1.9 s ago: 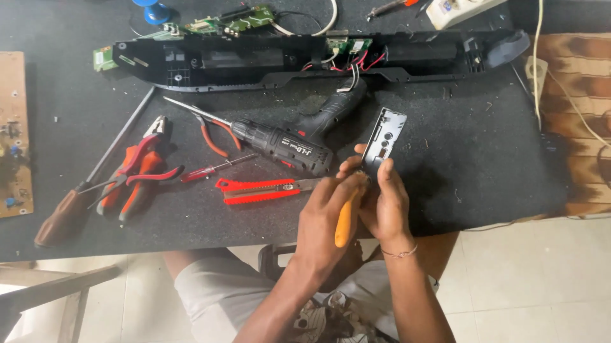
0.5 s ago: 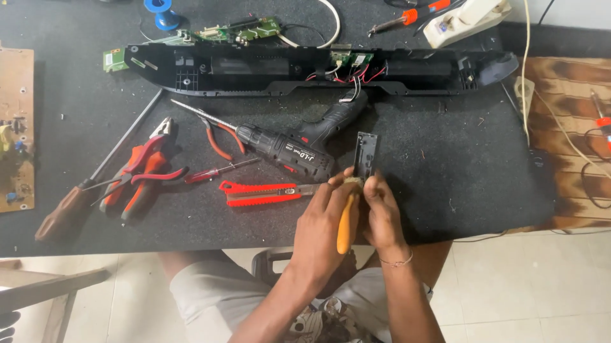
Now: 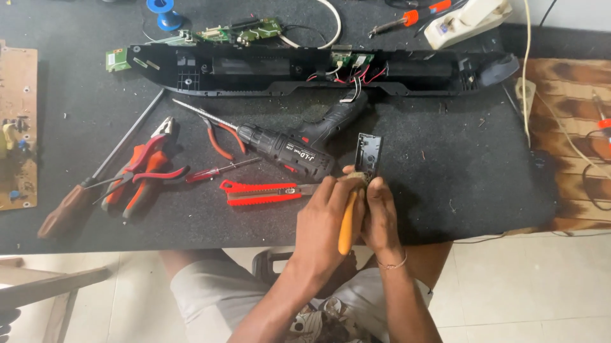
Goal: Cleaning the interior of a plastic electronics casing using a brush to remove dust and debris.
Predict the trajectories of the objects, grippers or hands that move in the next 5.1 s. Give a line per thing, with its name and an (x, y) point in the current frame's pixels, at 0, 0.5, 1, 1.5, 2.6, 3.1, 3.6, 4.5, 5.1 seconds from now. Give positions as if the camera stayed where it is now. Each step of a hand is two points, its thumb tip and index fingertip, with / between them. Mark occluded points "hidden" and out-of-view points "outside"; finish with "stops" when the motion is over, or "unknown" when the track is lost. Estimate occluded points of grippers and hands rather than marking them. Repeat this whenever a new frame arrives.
orange-handled brush: (349, 210) (324, 214) (304, 220) (345, 205) (342, 226) (337, 276) (354, 258) (331, 246) (319, 252)
small black plastic control panel: (367, 168) (367, 173) (362, 174) (359, 179) (354, 165) (363, 175) (366, 172) (361, 185) (382, 181)
left hand: (361, 198)/(361, 183) (350, 197)/(351, 189) (332, 198)/(335, 192) (358, 174)/(363, 167) (350, 204)/(366, 179) (350, 254)/(357, 235) (364, 235)/(373, 225) (348, 226)/(359, 210) (350, 240)/(355, 227)
right hand: (375, 181)/(341, 172) (384, 178)/(348, 164) (360, 177)/(366, 162) (352, 199)/(360, 156) (369, 181)/(357, 161) (380, 172)/(364, 150) (381, 171)/(367, 151) (376, 170)/(360, 185) (394, 166)/(373, 157)

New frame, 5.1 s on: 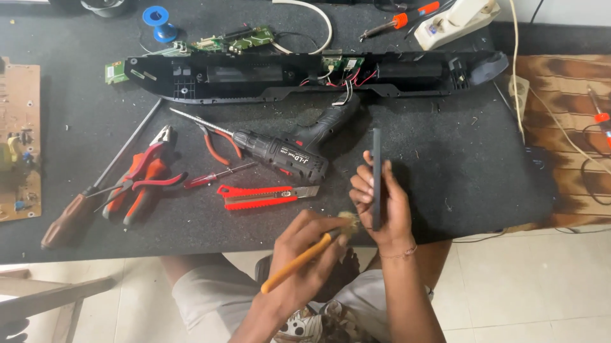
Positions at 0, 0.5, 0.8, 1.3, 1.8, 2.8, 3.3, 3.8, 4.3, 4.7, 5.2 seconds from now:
orange-handled brush: (313, 251) (316, 234) (334, 267) hidden hidden hidden (354, 241) (368, 250) (337, 226) (321, 214) (334, 185)
small black plastic control panel: (376, 179) (387, 180) (386, 180) (385, 181) (386, 182) (388, 182) (385, 183) (386, 183) (381, 190) (374, 195) (370, 196)
left hand: (343, 238)/(348, 225) (342, 218)/(344, 209) (349, 231)/(357, 235) unknown
right hand: (387, 164)/(366, 156) (393, 168)/(371, 156) (391, 166)/(371, 157) (392, 166)/(369, 154) (393, 167)/(371, 155) (412, 161)/(371, 152) (411, 162)/(363, 157) (413, 164)/(369, 156) (407, 161)/(357, 154) (397, 165)/(358, 157) (395, 178)/(361, 157)

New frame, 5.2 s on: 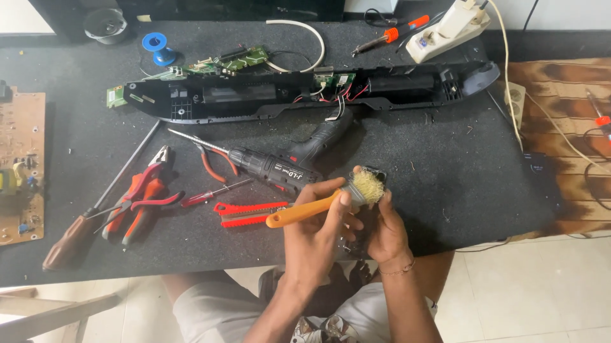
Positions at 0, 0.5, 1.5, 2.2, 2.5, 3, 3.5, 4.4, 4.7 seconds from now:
orange-handled brush: (327, 203) (322, 202) (317, 242) (309, 218) (295, 206) (305, 221) (337, 227) (218, 268) (188, 253)
small black plastic control panel: (366, 212) (357, 218) (362, 239) (363, 233) (368, 230) (362, 210) (371, 193) (353, 209) (405, 165)
left hand: (343, 196)/(341, 184) (343, 200)/(340, 190) (336, 228)/(339, 218) (330, 205)/(325, 209) (311, 196)/(305, 201) (321, 217)/(320, 205) (346, 217)/(345, 229) (222, 247)/(245, 261) (189, 232)/(211, 236)
right hand: (389, 193)/(356, 172) (375, 203)/(351, 200) (377, 222)/(353, 214) (371, 238)/(353, 206) (382, 225)/(361, 187) (383, 185)/(372, 174) (378, 181)/(368, 179) (362, 184)/(355, 176) (423, 142)/(412, 127)

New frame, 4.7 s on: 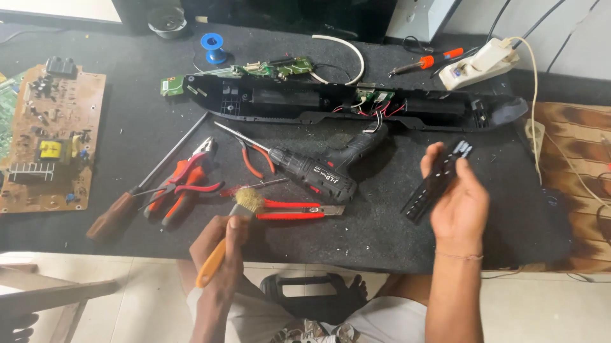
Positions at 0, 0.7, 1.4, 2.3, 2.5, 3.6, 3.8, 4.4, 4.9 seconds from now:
orange-handled brush: (228, 238) (247, 231) (249, 227) (249, 233) (248, 232) (242, 224) stops
small black plastic control panel: (436, 181) (415, 143) hidden hidden hidden hidden hidden hidden hidden
long black plastic casing: (353, 105) (353, 105) (359, 97) (374, 160) (373, 164) (377, 170) stops
left hand: (233, 218)/(248, 225) (251, 215)/(256, 216) (250, 218)/(256, 219) (249, 219)/(256, 221) (249, 219)/(257, 220) (245, 217)/(233, 199) (246, 219)/(241, 202) (249, 217)/(248, 206) (249, 216)/(247, 205)
right hand: (458, 161)/(447, 146) (400, 144)/(409, 125) (347, 118)/(349, 79) (360, 171)/(378, 129) (355, 165)/(381, 131) (369, 161)/(384, 134) (364, 162)/(384, 135) (362, 168)/(391, 141) (365, 170)/(391, 141)

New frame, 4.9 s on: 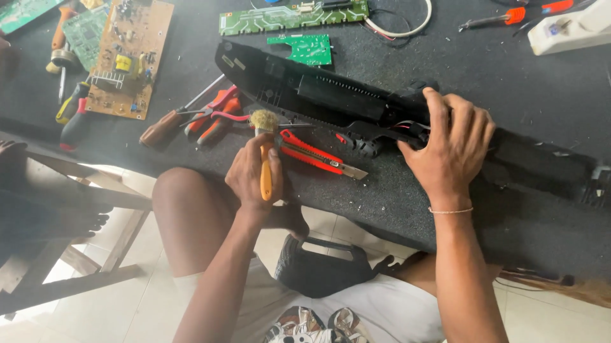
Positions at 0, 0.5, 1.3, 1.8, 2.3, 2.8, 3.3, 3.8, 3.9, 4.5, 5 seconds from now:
orange-handled brush: (265, 154) (265, 155) (284, 111) (272, 98) (262, 108) (269, 132) (291, 143) (338, 161) (345, 159) (357, 163) (383, 163)
long black plastic casing: (406, 126) (406, 122) (407, 120) (409, 117) (405, 118) (398, 115) (394, 117) (397, 114) stops
left hand: (269, 149)/(270, 139) (268, 150)/(264, 136) (294, 98)/(292, 86) (279, 87)/(290, 80) (276, 97)/(291, 90) (286, 121)/(300, 120) (300, 128)/(317, 129) (349, 144)/(363, 150) (363, 148)/(370, 151) (368, 148)/(380, 152) (396, 150)/(401, 155)
right hand: (398, 127)/(430, 92) (391, 115)/(429, 88) (397, 116)/(431, 88) (393, 118)/(433, 92) (391, 114)/(430, 94) (381, 120)/(429, 93) (382, 119)/(428, 92) (389, 120)/(430, 89) (391, 121)/(429, 89) (391, 122)/(432, 88) (397, 132)/(432, 88)

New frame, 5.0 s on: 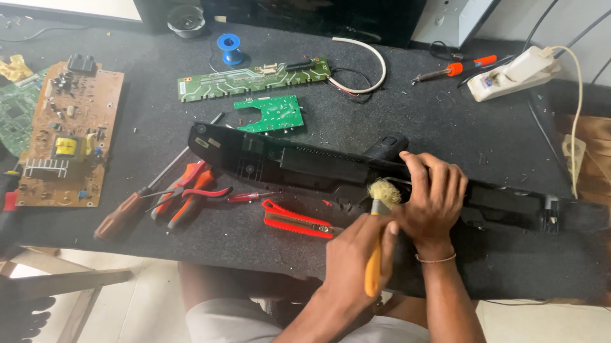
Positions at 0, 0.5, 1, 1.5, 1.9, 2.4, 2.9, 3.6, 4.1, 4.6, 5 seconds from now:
orange-handled brush: (377, 236) (342, 246) (273, 247) (230, 237) (216, 235) (214, 228) (211, 188) (198, 181) (191, 187) (198, 182) (212, 194)
left hand: (389, 224)/(392, 225) (353, 235)/(364, 236) (289, 230)/(302, 233) (244, 217)/(262, 216) (231, 216)/(245, 211) (224, 209)/(240, 204) (219, 178)/(225, 165) (206, 172)/(193, 146) (198, 174)/(196, 156) (204, 172)/(195, 149) (218, 180)/(217, 164)
right hand: (386, 205)/(407, 153) (380, 191)/(407, 156) (370, 192)/(406, 155) (366, 192)/(406, 157) (365, 193)/(405, 158) (365, 193)/(404, 158) (368, 190)/(404, 158) stops

